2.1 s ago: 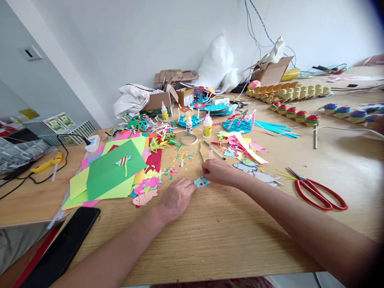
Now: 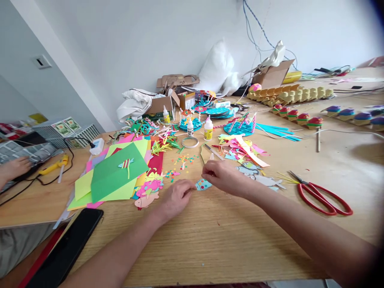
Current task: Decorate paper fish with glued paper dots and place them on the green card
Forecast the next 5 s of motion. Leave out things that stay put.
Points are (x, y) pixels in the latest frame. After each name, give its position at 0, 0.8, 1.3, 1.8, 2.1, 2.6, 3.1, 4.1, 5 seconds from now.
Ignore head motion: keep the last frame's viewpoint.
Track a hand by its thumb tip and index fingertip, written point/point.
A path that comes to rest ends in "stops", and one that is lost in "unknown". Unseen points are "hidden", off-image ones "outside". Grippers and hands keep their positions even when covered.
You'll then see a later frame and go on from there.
left hand: (190, 190)/(197, 189) (173, 168)/(176, 168) (180, 169)/(181, 170) (180, 168)/(181, 171) (181, 167)/(183, 168) (202, 179)/(199, 175) (204, 179)/(203, 172) (200, 172)/(206, 165) (170, 185)/(175, 181)
right hand: (206, 174)/(207, 179) (207, 234)/(204, 236) (206, 238)/(204, 237) (206, 237)/(205, 237) (206, 228)/(206, 230) (206, 183)/(207, 186) (207, 179)/(206, 181) (213, 173)/(213, 176) (184, 187)/(183, 190)

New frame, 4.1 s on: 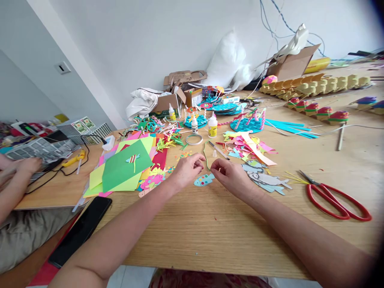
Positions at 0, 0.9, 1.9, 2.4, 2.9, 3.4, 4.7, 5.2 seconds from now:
left hand: (200, 169)/(206, 162) (172, 180)/(176, 177) (174, 180)/(174, 179) (175, 184)/(177, 182) (186, 183)/(185, 183) (194, 181)/(194, 181) (191, 186)/(196, 188) (191, 186)/(196, 188)
right hand: (213, 170)/(213, 172) (185, 182)/(184, 185) (184, 183)/(183, 187) (184, 180)/(182, 183) (186, 180)/(185, 182) (197, 178)/(196, 181) (214, 179)/(213, 181) (214, 179)/(212, 180)

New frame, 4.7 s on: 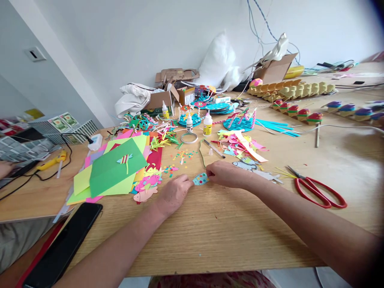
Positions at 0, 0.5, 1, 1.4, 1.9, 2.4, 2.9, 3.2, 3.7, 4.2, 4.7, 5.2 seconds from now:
left hand: (189, 186)/(194, 187) (189, 185)/(194, 187) (190, 185)/(193, 187) (189, 185)/(193, 187) (189, 184)/(194, 186) (189, 185)/(193, 187) (189, 185)/(194, 187) (189, 185)/(193, 186) (189, 185)/(194, 187) (189, 184)/(194, 183) (193, 179)/(190, 172) (193, 178)/(189, 172)
right hand: (212, 177)/(210, 179) (212, 177)/(210, 179) (211, 177)/(210, 179) (212, 176)/(210, 177) (210, 176)/(208, 179) (211, 176)/(209, 178) (211, 175)/(208, 178) (211, 175)/(209, 178) (210, 177)/(208, 179) (211, 171)/(209, 174) (198, 178)/(194, 180) (192, 178)/(191, 180)

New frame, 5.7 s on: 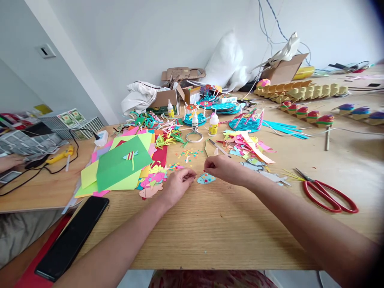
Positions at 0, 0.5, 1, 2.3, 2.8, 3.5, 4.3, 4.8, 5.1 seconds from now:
left hand: (194, 179)/(197, 176) (196, 184)/(202, 184) stops
right hand: (207, 170)/(206, 173) (212, 175)/(210, 177) stops

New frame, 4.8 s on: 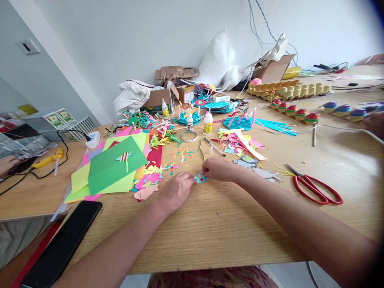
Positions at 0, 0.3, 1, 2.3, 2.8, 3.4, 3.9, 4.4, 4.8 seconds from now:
small green paper dot: hidden hidden hidden hidden hidden hidden hidden (173, 171) (184, 178)
left hand: (193, 183)/(197, 185) (193, 184)/(197, 185) (192, 183)/(197, 185) (169, 174)/(171, 176) (169, 173)/(171, 176) (168, 173)/(171, 175) (169, 174)/(172, 176) (172, 173)/(174, 173) (183, 178)/(182, 176)
right hand: (208, 175)/(205, 176) (209, 174)/(205, 176) (209, 174)/(206, 175) (188, 213)/(192, 215) (189, 215)/(192, 215) (189, 214)/(192, 216) (189, 214)/(193, 217) (190, 212)/(193, 216) (191, 183)/(190, 185)

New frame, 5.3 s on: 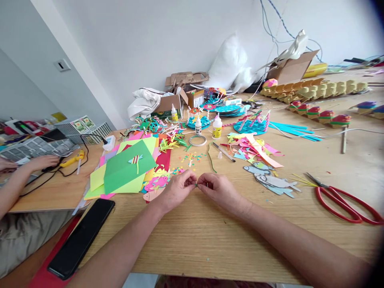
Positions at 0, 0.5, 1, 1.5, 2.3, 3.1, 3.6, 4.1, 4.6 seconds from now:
left hand: (195, 186)/(196, 185) (198, 188)/(198, 184) (193, 188)/(197, 185) (171, 172)/(177, 173) (166, 177)/(171, 176) (172, 177)/(177, 176) (174, 176)/(178, 176) (183, 177)/(184, 181) (200, 193)/(206, 189)
right hand: (201, 185)/(199, 188) (202, 186)/(201, 189) (202, 188)/(200, 192) (204, 186)/(203, 193) (179, 171)/(176, 174) (185, 167)/(184, 170) (212, 172)/(211, 176) (216, 180)/(213, 183) (214, 179)/(212, 183)

